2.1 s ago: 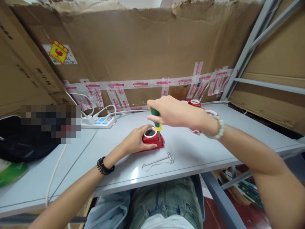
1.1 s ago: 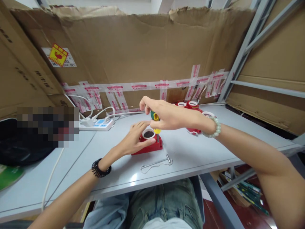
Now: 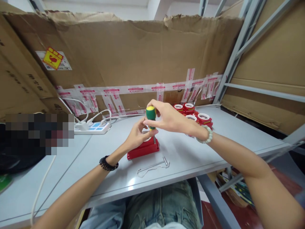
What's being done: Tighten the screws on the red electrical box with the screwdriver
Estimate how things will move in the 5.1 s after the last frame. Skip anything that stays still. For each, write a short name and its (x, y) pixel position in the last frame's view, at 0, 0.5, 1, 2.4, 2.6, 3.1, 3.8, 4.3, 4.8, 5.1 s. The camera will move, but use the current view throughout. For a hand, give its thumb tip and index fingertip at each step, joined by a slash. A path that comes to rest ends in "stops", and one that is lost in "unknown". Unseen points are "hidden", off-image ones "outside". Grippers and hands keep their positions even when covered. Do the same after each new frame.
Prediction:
green and yellow screwdriver: (152, 122) (153, 121) (155, 121) (158, 116) (160, 116) (165, 115) (164, 116) stops
left hand: (156, 130)/(155, 124) (157, 129)/(158, 122) (158, 131)/(156, 128) (156, 141)/(153, 142) (157, 141)/(154, 142) (154, 142)/(156, 143) (159, 139)/(154, 140) (150, 142)/(155, 142) (153, 140)/(153, 141) (156, 141)/(154, 137)
right hand: (148, 121)/(149, 114) (152, 123)/(147, 113) (152, 124)/(149, 112) (155, 116)/(152, 96) (157, 113)/(156, 94) (161, 112)/(161, 96) (160, 115)/(161, 98) (161, 115)/(161, 98) (161, 116)/(160, 99) (160, 116)/(158, 101)

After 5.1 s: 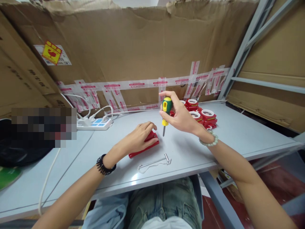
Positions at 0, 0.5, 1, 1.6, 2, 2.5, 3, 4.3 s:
green and yellow screwdriver: (166, 114) (159, 115) (160, 114) (151, 117) (154, 115) (155, 115) (156, 115) (161, 131)
left hand: (157, 138)/(156, 133) (153, 143)/(153, 133) (153, 143)/(152, 134) (154, 128)/(155, 124) (155, 123)/(156, 120) (156, 122)/(154, 121) (154, 136)/(152, 136) (152, 144)/(150, 130)
right hand: (161, 112)/(159, 96) (151, 113)/(155, 100) (154, 108)/(158, 98) (146, 114)/(140, 104) (150, 114)/(143, 100) (149, 113)/(147, 99) (152, 115)/(150, 102) (155, 138)/(156, 138)

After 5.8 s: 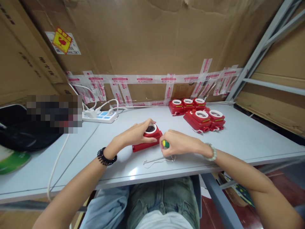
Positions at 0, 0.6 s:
green and yellow screwdriver: (165, 144) (167, 152)
right hand: (167, 151)/(167, 152) (168, 160)/(172, 159)

